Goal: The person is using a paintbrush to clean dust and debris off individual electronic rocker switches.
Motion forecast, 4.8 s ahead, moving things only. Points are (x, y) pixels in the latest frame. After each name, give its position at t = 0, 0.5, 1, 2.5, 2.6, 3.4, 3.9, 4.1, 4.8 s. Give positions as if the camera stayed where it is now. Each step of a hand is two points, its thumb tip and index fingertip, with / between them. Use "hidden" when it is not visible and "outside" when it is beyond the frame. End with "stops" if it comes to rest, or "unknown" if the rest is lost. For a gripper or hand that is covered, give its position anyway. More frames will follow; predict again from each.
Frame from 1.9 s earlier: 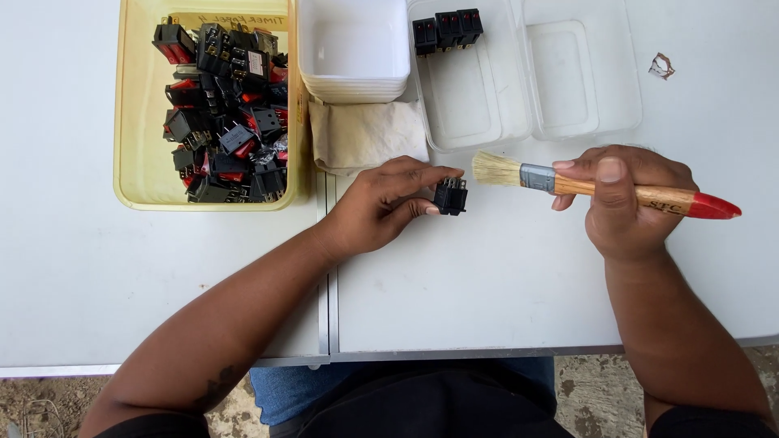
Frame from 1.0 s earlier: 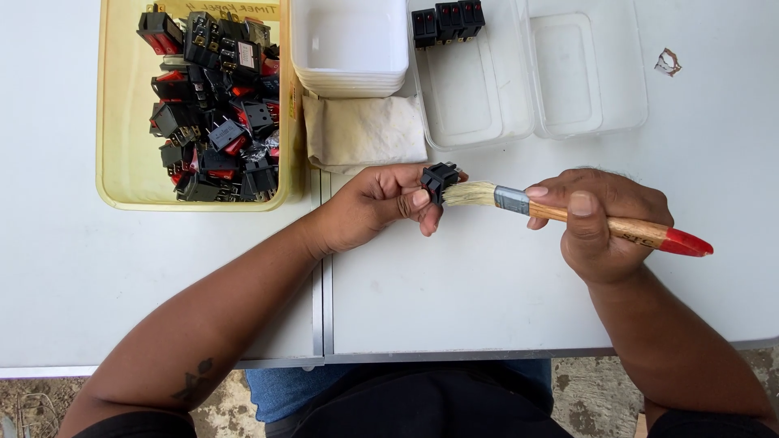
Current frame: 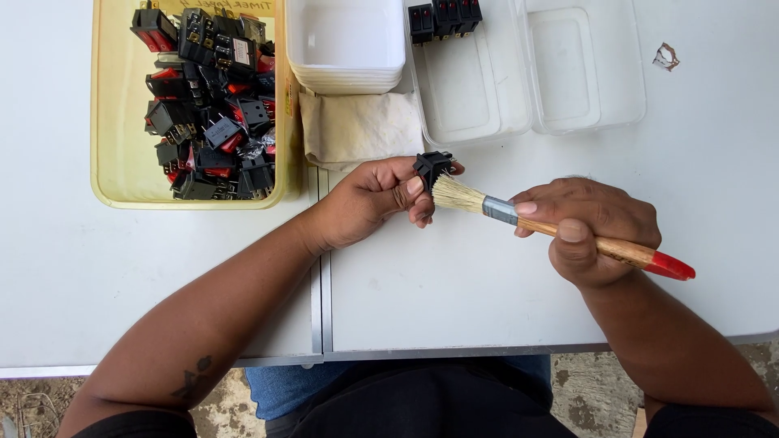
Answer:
black rocker switch: (433, 169) (433, 167) (431, 159) stops
wooden paintbrush with red tip: (560, 231) (569, 208) (530, 243) (559, 208) (531, 239) (529, 217) (558, 222) (539, 211) (549, 207)
left hand: (421, 179)/(444, 185) (420, 175)/(437, 186) (419, 172)/(440, 170) (418, 170)/(439, 170) (418, 169)/(425, 180) (420, 168)/(433, 176) (419, 171)/(452, 165) (417, 170)/(424, 184) (417, 169)/(413, 191)
right hand: (580, 215)/(544, 208) (584, 202)/(552, 194) (541, 238)/(516, 213) (563, 201)/(541, 195) (536, 237)/(517, 213) (531, 217)/(513, 202) (565, 208)/(540, 199) (545, 208)/(524, 200) (556, 198)/(533, 198)

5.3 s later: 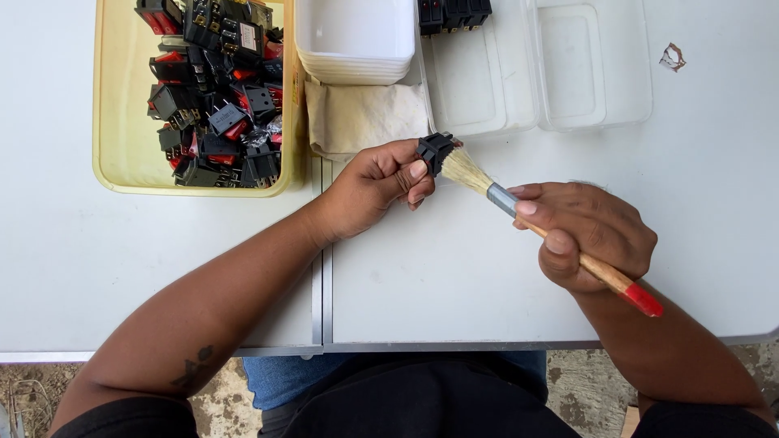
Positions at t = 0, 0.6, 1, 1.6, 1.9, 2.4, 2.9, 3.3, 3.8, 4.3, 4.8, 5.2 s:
wooden paintbrush with red tip: (550, 234) (574, 209) (545, 235) (557, 226) (563, 211) (538, 224) (555, 218) (556, 218) (555, 196) (545, 235) (550, 202) (570, 197)
left hand: (425, 164)/(429, 176) (423, 161)/(458, 148) (423, 163)/(447, 165) (424, 161)/(429, 173) (424, 161)/(418, 183) (423, 161)/(438, 170) (423, 159)/(421, 179) (421, 159)/(447, 156) (423, 159)/(422, 177) (424, 158)/(440, 169) (422, 156)/(422, 175) (422, 159)/(443, 157)
right hand: (561, 221)/(533, 204) (586, 188)/(553, 181) (556, 223)/(530, 203) (564, 212)/(533, 202) (567, 198)/(541, 190) (546, 209)/(522, 195) (558, 206)/(531, 196) (561, 204)/(538, 196) (561, 180)/(535, 180) (553, 225)/(528, 204) (557, 193)/(533, 187) (575, 181)/(544, 170)

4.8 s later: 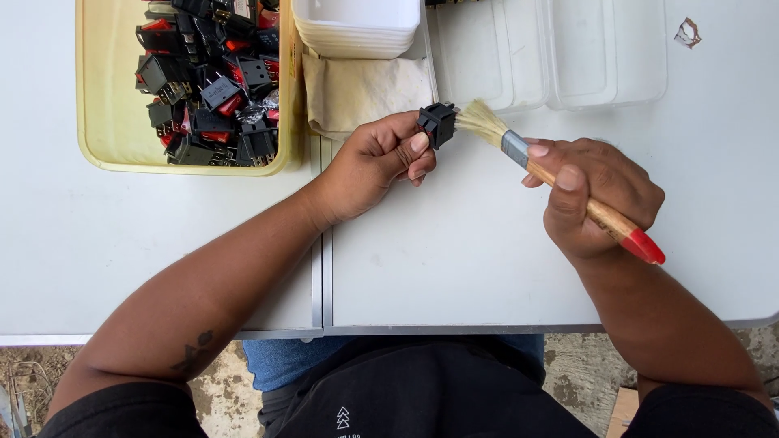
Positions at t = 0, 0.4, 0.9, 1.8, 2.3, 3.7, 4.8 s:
black rocker switch: (437, 124) (441, 129) (434, 122) (437, 127) (436, 122) (440, 128) (454, 156)
wooden paintbrush with red tip: (560, 185) (581, 180) (539, 197) (557, 212) (555, 180) (548, 225) (589, 200)
left hand: (427, 136)/(426, 157) (426, 139)/(447, 138) (427, 137)/(443, 146) (425, 140)/(457, 135) (425, 135)/(435, 148) (427, 139)/(438, 156) (440, 168)/(470, 148)
right hand: (568, 175)/(542, 169) (588, 163)/(554, 152) (546, 185)/(526, 175) (564, 205)/(539, 179) (564, 163)/(540, 161) (545, 219)/(525, 195) (594, 185)/(563, 171)

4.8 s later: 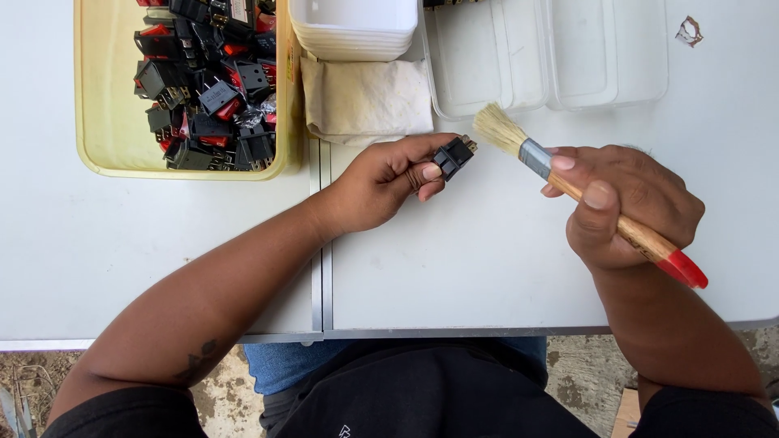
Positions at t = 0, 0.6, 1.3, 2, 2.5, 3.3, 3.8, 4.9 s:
wooden paintbrush with red tip: (589, 201) (555, 218) (539, 233) (548, 227) (566, 238) (567, 206) (605, 223) (563, 242)
left hand: (439, 170)/(468, 149) (435, 163)/(466, 141) (435, 164)/(467, 148) (434, 164)/(466, 149) (435, 168)/(466, 154) (437, 170)/(466, 160) stops
right hand: (594, 186)/(563, 171) (547, 224)/(535, 194) (530, 251)/(523, 210) (540, 245)/(526, 206) (563, 247)/(539, 202) (562, 237)/(549, 190) (626, 232)/(570, 197) (529, 266)/(509, 223)

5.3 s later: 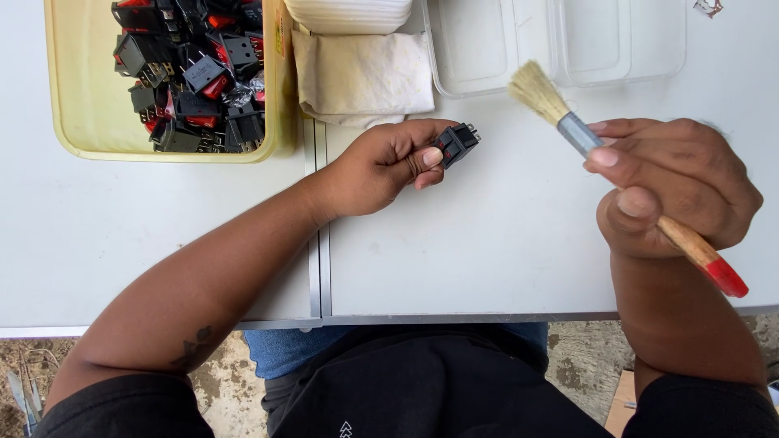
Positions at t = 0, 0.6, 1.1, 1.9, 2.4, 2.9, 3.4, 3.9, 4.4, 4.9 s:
black rocker switch: (456, 144) (453, 138) (453, 140) (460, 146) (467, 164) (467, 170) stops
wooden paintbrush with red tip: (628, 180) (572, 223) (572, 217) (583, 206) (622, 191) (611, 229) (613, 227) (617, 193) (609, 235) (615, 199)
left hand: (440, 153)/(467, 148) (438, 148)/(465, 146) (437, 151)/(465, 146) (443, 160)/(467, 151) (449, 172)/(469, 162) (450, 182)/(472, 161) stops
right hand: (615, 205)/(593, 165) (538, 222)/(525, 203) (546, 214)/(525, 204) (574, 190)/(549, 190) (595, 156)/(571, 167) (594, 214)/(565, 212) (585, 195)/(568, 200) (587, 160)/(576, 177) (578, 209)/(561, 205) (591, 170)/(583, 177)

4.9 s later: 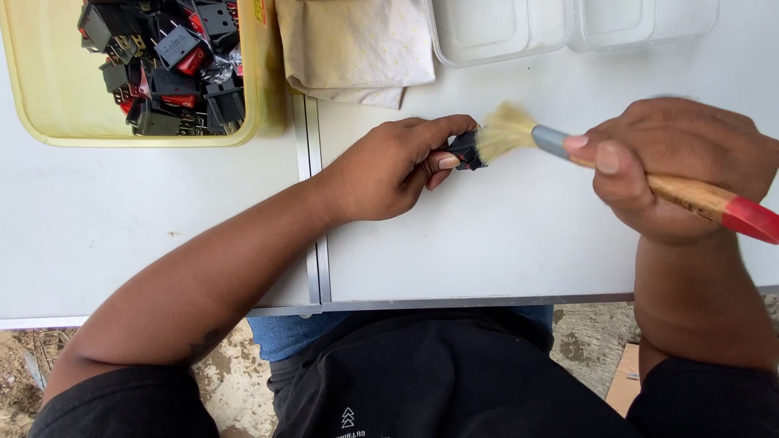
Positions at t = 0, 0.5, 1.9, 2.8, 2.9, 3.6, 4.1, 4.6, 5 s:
black rocker switch: (467, 150) (470, 151) (470, 150) (470, 143) (474, 149) (472, 166) (463, 121) (450, 82) (444, 104)
wooden paintbrush with red tip: (633, 178) (578, 153) (540, 162) (539, 153) (563, 156) (546, 170) (649, 141) (641, 180) (634, 139)
left hand: (451, 160)/(476, 136) (451, 160)/(475, 138) (446, 161)/(475, 137) (451, 153)/(475, 136) (457, 164)/(476, 131) (460, 176)/(478, 127) (456, 147)/(466, 87) (424, 95)/(461, 49) (425, 99)/(469, 92)
right hand: (608, 146)/(599, 154) (538, 131)/(548, 109) (470, 184)/(479, 126) (465, 168)/(483, 115) (472, 182)/(490, 116) (493, 168)/(470, 115) (741, 84)/(604, 90) (560, 227)/(571, 161) (574, 144)/(578, 102)

